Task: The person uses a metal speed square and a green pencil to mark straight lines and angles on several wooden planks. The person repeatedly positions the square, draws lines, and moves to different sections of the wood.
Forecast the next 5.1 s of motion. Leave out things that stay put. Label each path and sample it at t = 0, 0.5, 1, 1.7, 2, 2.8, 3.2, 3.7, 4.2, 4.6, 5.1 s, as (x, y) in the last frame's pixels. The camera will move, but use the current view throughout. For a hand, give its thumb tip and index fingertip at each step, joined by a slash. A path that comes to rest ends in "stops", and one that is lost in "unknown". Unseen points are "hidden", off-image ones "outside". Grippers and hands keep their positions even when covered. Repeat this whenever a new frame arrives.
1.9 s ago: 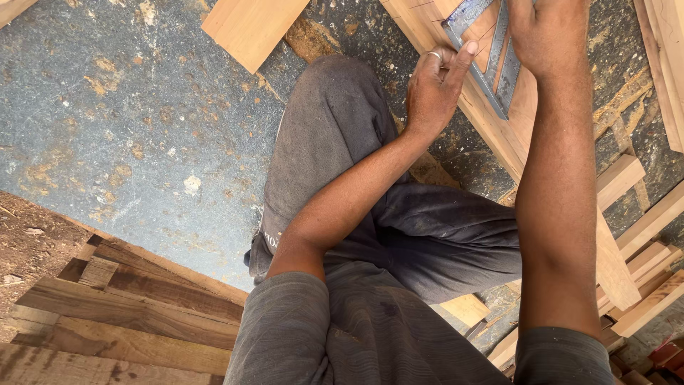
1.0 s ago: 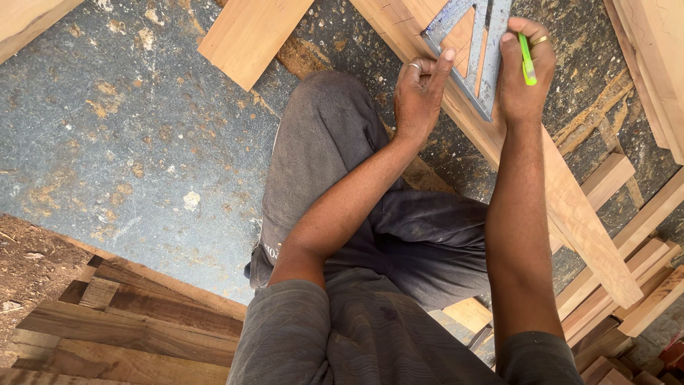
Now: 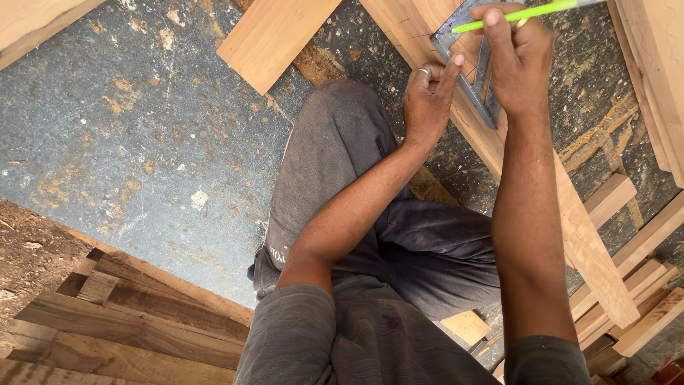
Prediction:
metal speed square: (474, 51) (473, 59) (473, 61) (468, 54) (479, 42) (428, 123) (384, 106) (385, 115) (390, 113) (455, 75) outside
green pencil: (526, 14) (475, 3) (472, 3) (484, 21) (611, 85) (556, 192) (549, 164) (558, 142) (551, 176) (562, 172) (544, 74)
long tapered plank with notched end: (502, 137) (502, 137) (502, 137) (502, 137) (502, 137) (495, 132) (490, 110) (487, 103) (488, 119) (494, 106) (529, 112)
left hand: (460, 65)/(452, 84) (460, 64)/(451, 84) (460, 66)/(450, 86) (453, 65)/(443, 88) (455, 66)/(441, 87) (397, 145)/(381, 157) (360, 139)/(353, 149) (360, 140)/(353, 148) (365, 139)/(356, 153) (422, 100)/(406, 114) (493, 42)/(466, 66)
right hand: (497, 18)/(481, 14) (467, 3)/(470, 17) (461, 4)/(469, 23) (470, 7)/(476, 9) (584, 71)/(577, 65) (529, 194)/(563, 172) (514, 174)/(555, 146) (530, 146)/(542, 128) (518, 177)/(552, 163) (537, 163)/(555, 163) (511, 71)/(535, 45)

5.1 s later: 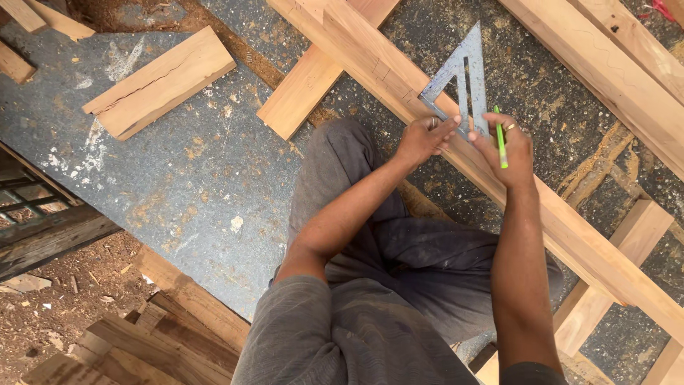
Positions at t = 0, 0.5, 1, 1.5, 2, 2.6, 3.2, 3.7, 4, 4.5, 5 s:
green pencil: (500, 137) (501, 146) (503, 147) (504, 148) (514, 140) (477, 60) (467, 51) (468, 53) (464, 54) (514, 94) (497, 111)
long tapered plank with notched end: (486, 160) (475, 138) (469, 133) (468, 134) (455, 127) stops
left hand: (458, 120)/(448, 140) (457, 118)/(447, 139) (457, 114)/(448, 138) (457, 115)/(449, 139) (458, 117)/(449, 140) (460, 120)/(451, 143) (459, 118)/(450, 142) (460, 119)/(451, 142) (460, 120)/(452, 143) (454, 116)/(445, 140) (446, 106)/(443, 129)
right hand: (473, 137)/(489, 119) (472, 145)/(488, 138) (472, 146)/(491, 140) (471, 148)/(491, 142) (489, 134)/(502, 125) (444, 68)/(440, 77) (435, 63)/(439, 73) (438, 65)/(439, 76) (437, 61)/(440, 70) (498, 80)/(494, 79) (473, 97)/(473, 97)

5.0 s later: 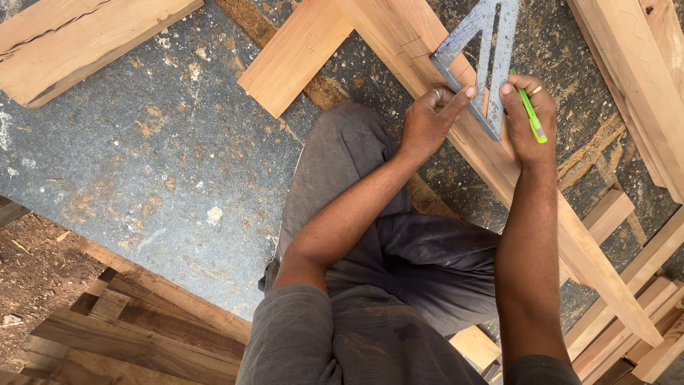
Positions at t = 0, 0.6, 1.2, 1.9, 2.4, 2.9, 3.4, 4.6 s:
metal speed square: (482, 60) (481, 61) (474, 70) (492, 34) (439, 56) (456, 141) (452, 112) (419, 38)
green pencil: (529, 109) (530, 46) (500, 25) (461, 76) (568, 240) (499, 323) (519, 300) hidden
long tapered plank with notched end: (502, 154) (502, 154) (502, 154) (502, 154) (506, 186) (483, 235) (488, 238) hidden
left hand: (471, 94)/(457, 115) (473, 96)/(461, 116) (470, 101)/(459, 120) (463, 105)/(449, 117) (410, 95)/(409, 101) (443, 149)/(441, 138) (437, 125)/(420, 115) (422, 27)/(402, 19)
right hand: (505, 87)/(502, 83) (491, 48)/(479, 49) (466, 32)/(466, 33) (445, 59)/(453, 55) (577, 228)/(579, 221) (513, 315)/(510, 314) (542, 300)/(523, 294) unknown

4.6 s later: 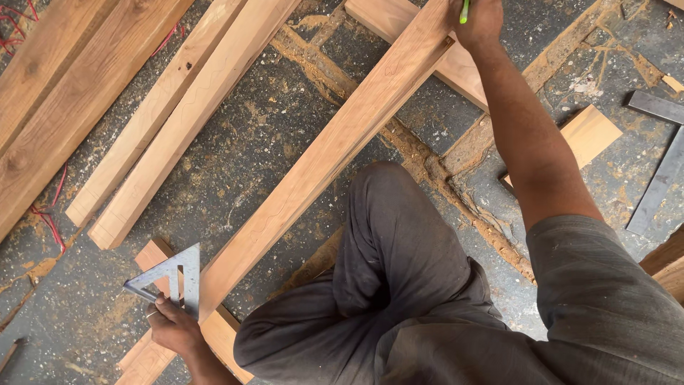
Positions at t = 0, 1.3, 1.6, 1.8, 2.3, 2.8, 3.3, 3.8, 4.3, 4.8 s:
metal speed square: (174, 281) (270, 216) (265, 217) (263, 218) (262, 230) (270, 227) (274, 226) (275, 226) (278, 224) (279, 222)
green pencil: hidden (313, 158) (281, 178) (280, 175) (291, 177) (293, 181) (306, 173) (298, 184) (292, 192) (299, 192)
shorter tapered wooden plank: (294, 214) (144, 327) (161, 326) (170, 325) (140, 330) (149, 316) (152, 317) (153, 316) (157, 314) (159, 309)
left hand: (159, 299)/(166, 298) (231, 220)/(226, 220) unknown

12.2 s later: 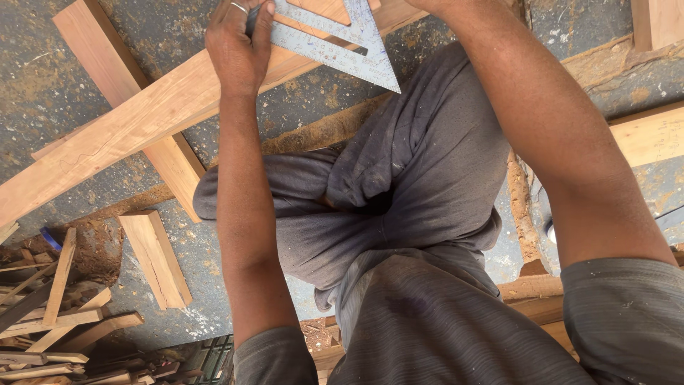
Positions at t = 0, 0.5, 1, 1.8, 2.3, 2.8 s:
metal speed square: (342, 32) (333, 26) (304, 42) (278, 39) (256, 97) (272, 245)
green pencil: hidden hidden hidden outside outside (369, 11)
shorter tapered wooden plank: (166, 107) (160, 108) (149, 131) (158, 145) (166, 181) (197, 189)
left hand: (269, 3)/(262, 4) (264, 2)/outside (239, 30)/(233, 29) (207, 43)/(201, 42) (188, 109)/(179, 111) (246, 221)/(248, 206)

